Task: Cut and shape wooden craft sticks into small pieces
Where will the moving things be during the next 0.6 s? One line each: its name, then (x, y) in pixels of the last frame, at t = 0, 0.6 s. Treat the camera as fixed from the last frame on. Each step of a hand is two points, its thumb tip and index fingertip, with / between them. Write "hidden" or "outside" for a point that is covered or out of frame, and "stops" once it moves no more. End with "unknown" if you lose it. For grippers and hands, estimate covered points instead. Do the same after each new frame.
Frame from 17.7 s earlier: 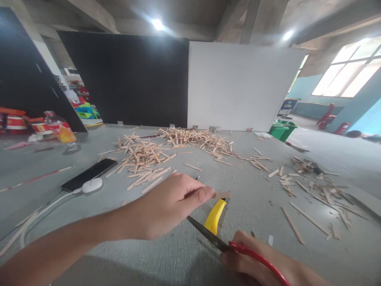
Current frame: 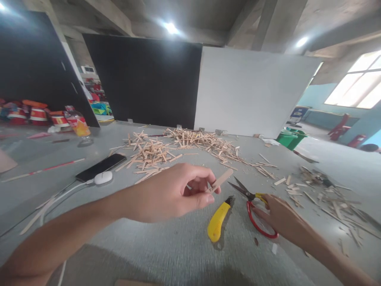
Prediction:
left hand: (215, 196)/(215, 202) (224, 188)/(220, 190)
right hand: (255, 204)/(257, 204) (237, 215)/(222, 210)

